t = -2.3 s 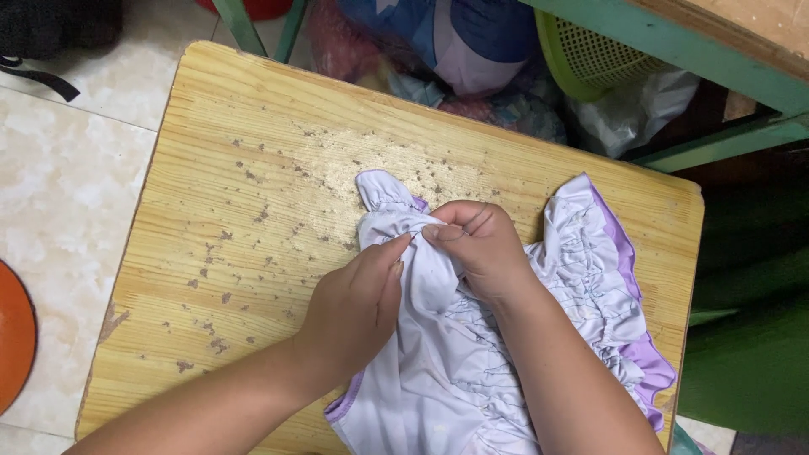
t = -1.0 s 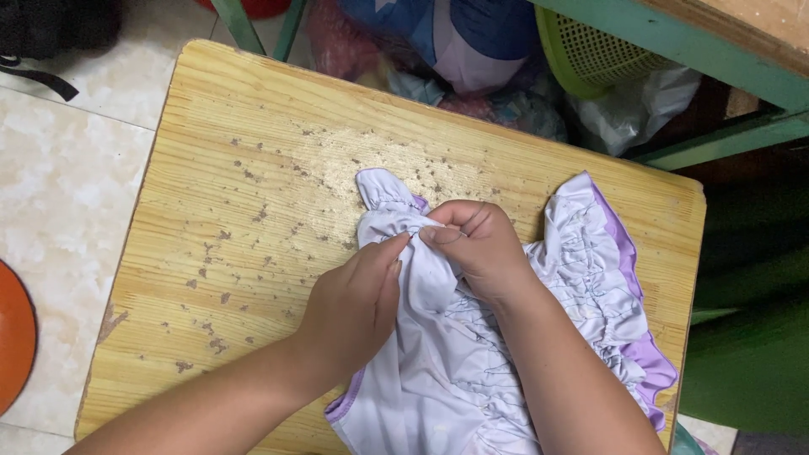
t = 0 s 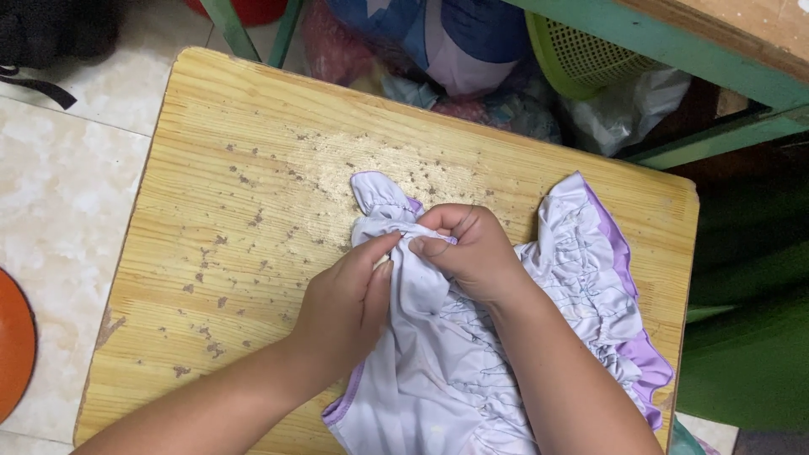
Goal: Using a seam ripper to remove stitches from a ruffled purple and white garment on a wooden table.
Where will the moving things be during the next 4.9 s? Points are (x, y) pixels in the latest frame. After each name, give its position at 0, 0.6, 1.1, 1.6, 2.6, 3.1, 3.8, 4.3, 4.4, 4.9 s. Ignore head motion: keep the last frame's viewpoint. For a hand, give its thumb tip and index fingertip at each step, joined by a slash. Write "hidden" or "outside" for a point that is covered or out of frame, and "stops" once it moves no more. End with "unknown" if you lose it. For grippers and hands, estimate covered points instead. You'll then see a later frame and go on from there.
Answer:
white-handled seam ripper: (383, 259) (372, 247) (367, 253) (313, 236) outside (272, 93) (345, 211) (333, 241) (338, 242) (332, 233)
left hand: (384, 270)/(394, 235) (369, 256)/(381, 224) (383, 256)/(389, 218) (335, 230)/(351, 229) outside outside (380, 205)/(371, 205) (370, 237)/(363, 245) (380, 238)/(374, 244) (368, 230)/(356, 220)
right hand: (408, 242)/(412, 240) (413, 248)/(409, 240) (414, 252)/(409, 243) (410, 250)/(407, 242) (399, 253)/(408, 249) (405, 252)/(400, 240) (420, 227)/(419, 225) (422, 228)/(424, 237) (418, 236)/(419, 239) (410, 246)/(420, 261)

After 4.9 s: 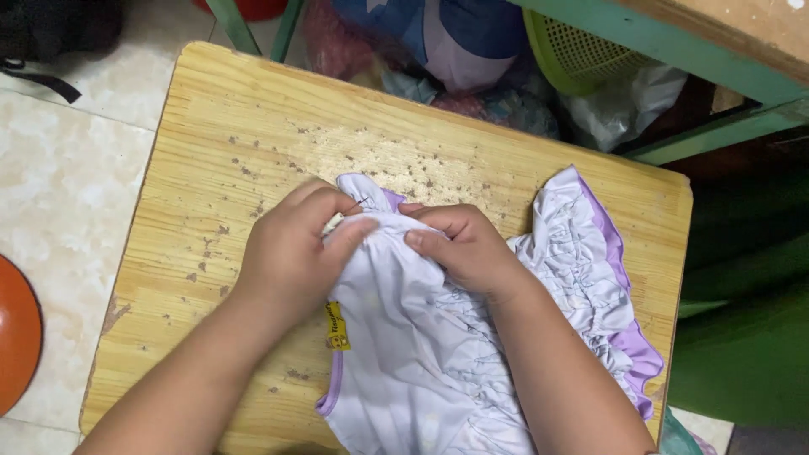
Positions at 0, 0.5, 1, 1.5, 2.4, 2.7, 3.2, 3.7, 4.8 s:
white-handled seam ripper: (332, 224) (392, 246) (393, 246) (391, 244) (394, 248) (395, 247) (382, 247) (369, 249) (374, 262)
left hand: (367, 222)/(356, 211) (378, 271)/(394, 238) (380, 267)/(394, 236) (377, 264)/(392, 230) (384, 271)/(394, 238) (383, 271)/(394, 238) (373, 259)/(387, 224) (379, 254)/(382, 227) (392, 272)/(390, 262)
right hand: (408, 238)/(417, 253) (424, 227)/(415, 223) (425, 228)/(417, 224) (423, 229)/(416, 225) (417, 231)/(415, 232) (418, 228)/(416, 230) (416, 230)/(414, 229) (420, 227)/(420, 235) (414, 239)/(403, 239)

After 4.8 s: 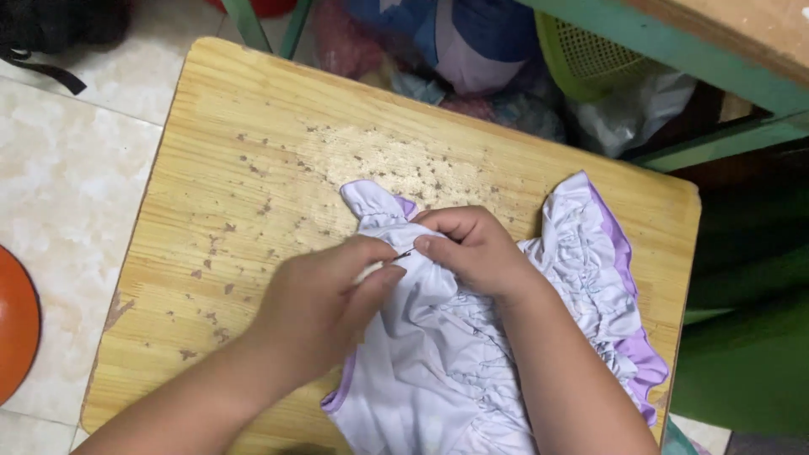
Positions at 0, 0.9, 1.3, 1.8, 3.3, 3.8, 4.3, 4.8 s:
white-handled seam ripper: (375, 267) (393, 258) (392, 255) (359, 228) (540, 106) (469, 178) (417, 230) (377, 270)
left hand: (394, 277)/(392, 267) (387, 275)/(393, 251) (388, 269)/(391, 243) (349, 240)/(360, 215) (537, 93)/(497, 83) unknown
right hand: (416, 243)/(404, 242) (426, 236)/(420, 235) (424, 236)/(420, 236) (423, 235)/(422, 240) (412, 252)/(408, 248) (415, 263)/(422, 254) (419, 260)/(426, 250) (411, 261)/(411, 259)

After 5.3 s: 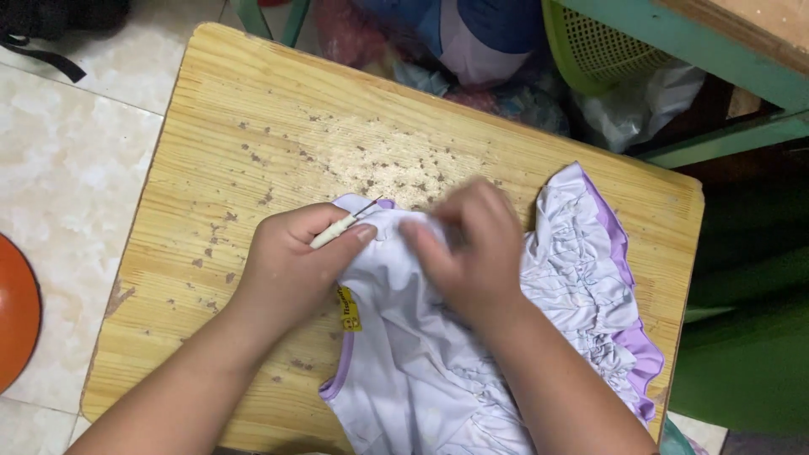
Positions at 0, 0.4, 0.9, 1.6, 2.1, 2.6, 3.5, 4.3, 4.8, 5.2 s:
white-handled seam ripper: (338, 229) (323, 213) (323, 210) (365, 270) (374, 261) stops
left hand: (362, 232)/(368, 245) (346, 203)/(349, 231) (354, 204)/(355, 230) (374, 286)/(369, 252) (372, 273)/(381, 254) (375, 270)/(382, 259) (376, 273)/(380, 250) (376, 271)/(379, 248) (367, 269)/(384, 250) (372, 271)/(379, 245)
right hand: (393, 231)/(421, 230) (360, 262)/(386, 283) (379, 267)/(397, 238) (394, 243)/(412, 240) (394, 244)/(408, 239) (394, 247)/(409, 241) (417, 233)/(414, 237) (412, 235)/(415, 243) (414, 232)/(412, 236) (411, 230)/(415, 234)

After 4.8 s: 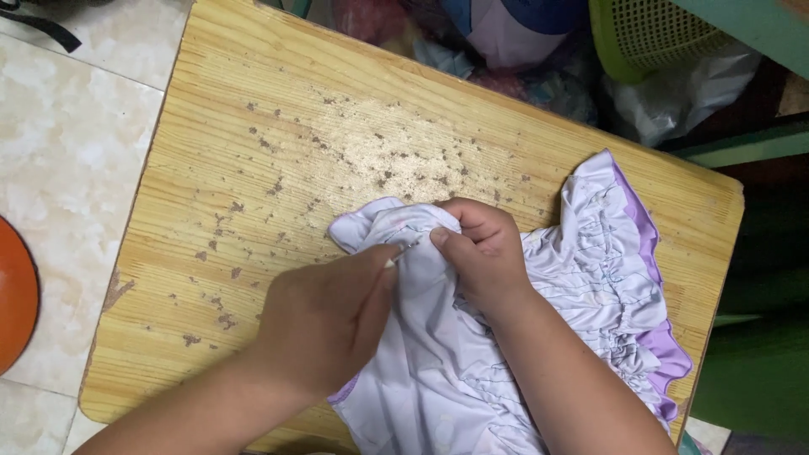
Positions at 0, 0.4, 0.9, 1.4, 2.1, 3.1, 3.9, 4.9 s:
white-handled seam ripper: (391, 262) (392, 259) (390, 258) (391, 257) (391, 252) (390, 250) (386, 248) (406, 252)
left hand: (386, 275)/(404, 252) (389, 274)/(398, 245) (388, 272)/(396, 245) (389, 271)/(396, 247) (392, 269)/(399, 237) (390, 265)/(395, 240) (380, 262)/(394, 231) (396, 275)/(403, 244)
right hand: (433, 230)/(431, 234) (431, 228)/(435, 232) (429, 227)/(436, 231) (430, 226)/(435, 230) (434, 226)/(437, 228) (431, 226)/(434, 229) (411, 233)/(414, 232) (436, 221)/(436, 237)

